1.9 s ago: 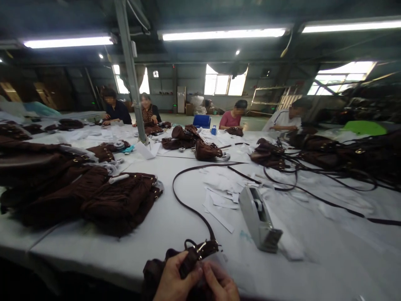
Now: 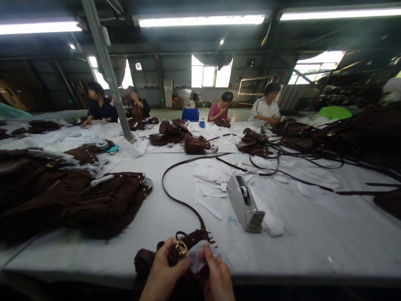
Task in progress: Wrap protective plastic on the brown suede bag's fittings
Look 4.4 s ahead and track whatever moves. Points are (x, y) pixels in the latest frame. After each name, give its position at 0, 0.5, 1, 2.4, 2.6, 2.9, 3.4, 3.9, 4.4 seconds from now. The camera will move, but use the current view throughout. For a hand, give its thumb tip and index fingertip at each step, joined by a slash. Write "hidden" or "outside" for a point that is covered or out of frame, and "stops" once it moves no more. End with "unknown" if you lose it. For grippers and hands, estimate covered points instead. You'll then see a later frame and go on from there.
translucent protective plastic sleeve: (203, 255) (204, 255) (210, 259) (218, 261) (218, 260) (216, 260) (214, 257) (208, 257) (205, 257)
left hand: (192, 253)/(182, 255) (190, 252)/(181, 253) (193, 254)/(184, 256) (182, 246)/(183, 252) (185, 251)/(184, 257) (186, 253)/(187, 258) (191, 256)/(188, 263) (181, 258)/(182, 256) (187, 261)/(182, 234)
right hand: (205, 242)/(197, 255) (203, 244)/(193, 257) (199, 245)/(192, 257) (208, 242)/(207, 246) (207, 242)/(206, 246) (206, 244)/(204, 251) (206, 247)/(200, 261) (205, 247)/(196, 261) (195, 255)/(190, 260)

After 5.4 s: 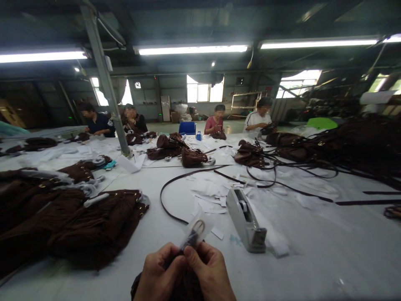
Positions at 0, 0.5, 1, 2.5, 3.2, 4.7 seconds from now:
brown suede fringed bag with gold buckle: (179, 288) (176, 289) (177, 284) (177, 288) (175, 285) (164, 284)
translucent protective plastic sleeve: (195, 232) (192, 230) (182, 230) (195, 245) (190, 233) (170, 230)
left hand: (186, 252)/(183, 266) (179, 253)/(181, 262) (177, 252)/(179, 260) (180, 262)/(181, 273) (173, 252)/(178, 259) (147, 253)/(149, 260)
right hand: (185, 244)/(180, 246) (177, 247)/(174, 249) (183, 245)/(185, 241) (190, 243)/(188, 235) (179, 245)/(171, 240) (163, 232)/(162, 250)

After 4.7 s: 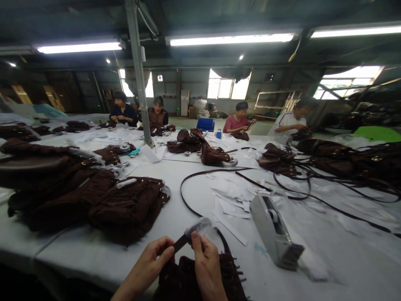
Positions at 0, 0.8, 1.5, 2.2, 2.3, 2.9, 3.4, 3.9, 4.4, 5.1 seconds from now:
brown suede fringed bag with gold buckle: (194, 283) (193, 280) (192, 286) (196, 294) (197, 293) (196, 295) (198, 296) (202, 292) outside outside
translucent protective plastic sleeve: (200, 229) (184, 239) (177, 240) (186, 240) (187, 242) (188, 251) (205, 253) stops
left hand: (176, 246)/(176, 253) (168, 243)/(169, 245) (160, 254)/(166, 254) (170, 272)/(172, 262) (170, 272)/(170, 258) (173, 271)/(176, 263) (168, 275)/(170, 264) (166, 275)/(167, 265) (167, 272)/(169, 263) (166, 266)/(169, 262)
right hand: (194, 230)/(191, 247) (170, 245)/(168, 256) (164, 247)/(165, 249) (170, 250)/(171, 250) (167, 256)/(168, 257) (186, 242)/(181, 239) (225, 234)/(221, 229) (234, 240)/(235, 235) (238, 239)/(236, 235) (238, 238)/(237, 235)

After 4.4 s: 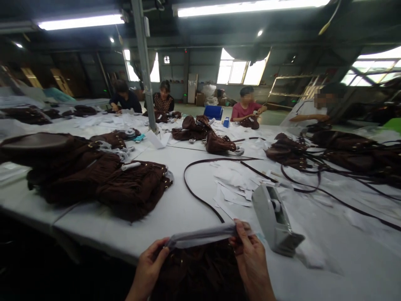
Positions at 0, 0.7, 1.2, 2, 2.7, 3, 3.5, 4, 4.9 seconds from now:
brown suede fringed bag with gold buckle: (197, 274) (195, 274) (199, 270) (201, 281) (200, 281) (202, 277) (209, 280) (212, 279) (197, 272)
translucent protective plastic sleeve: (204, 236) (205, 236) (206, 235) (215, 242) (224, 241) (226, 240) (227, 250) (224, 249) (210, 233)
left hand: (168, 246)/(170, 238) (167, 241)/(170, 237) (163, 236)/(165, 231) (176, 242)/(184, 243) (223, 235)/(227, 233) (231, 234)/(222, 244) (227, 247)/(220, 255) (224, 245)/(210, 250) (203, 234)/(199, 239)
right hand: (237, 223)/(236, 220) (238, 223)/(237, 219) (240, 224)/(239, 222) (247, 229)/(246, 226) (247, 229)/(243, 227) (246, 231)/(242, 225) (244, 234)/(232, 234) (246, 236)/(234, 237) (225, 225)/(223, 230)

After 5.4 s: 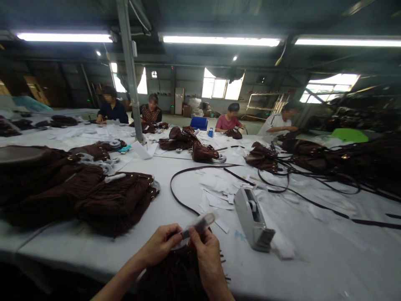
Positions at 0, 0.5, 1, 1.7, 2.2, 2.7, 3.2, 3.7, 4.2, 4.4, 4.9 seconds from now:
brown suede fringed bag with gold buckle: (175, 274) (177, 273) (177, 275) (181, 279) (177, 273) (175, 269) (173, 266) (172, 265) (171, 269) (168, 275) (170, 277)
translucent protective plastic sleeve: (190, 230) (187, 232) (196, 229) (193, 250) (185, 244) (185, 243) (181, 239) (177, 240) (172, 248) (172, 249) (175, 244)
left hand: (184, 234)/(182, 240) (162, 232)/(166, 236) (187, 233)/(186, 237) (192, 246)/(191, 255) (176, 248)/(168, 250) (179, 246)/(179, 243) (177, 236)/(181, 229) (174, 236)/(174, 235) (174, 242)/(173, 226) (176, 251)/(179, 225) (174, 238)/(180, 234)
right hand: (190, 226)/(190, 231) (193, 223)/(194, 228) (192, 228)/(189, 231) (190, 234)/(199, 248) (197, 222)/(195, 239) unknown

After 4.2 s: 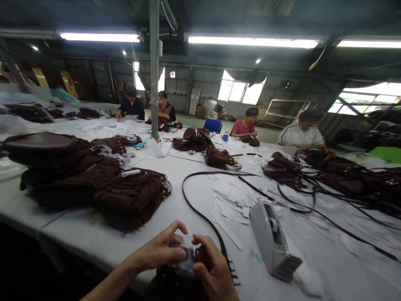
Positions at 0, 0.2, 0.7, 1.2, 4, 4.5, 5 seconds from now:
brown suede fringed bag with gold buckle: (183, 284) (180, 291) (181, 293) (184, 287) hidden hidden (196, 289)
translucent protective plastic sleeve: (185, 260) (184, 261) (188, 256) (186, 248) hidden hidden (192, 250)
left hand: (188, 254)/(186, 235) (191, 266)/(192, 235) (189, 250)/(193, 245) (187, 244)/(190, 239) unknown
right hand: (195, 254)/(192, 235) (185, 272)/(179, 244) (190, 254)/(185, 246) (192, 243)/(188, 233) unknown

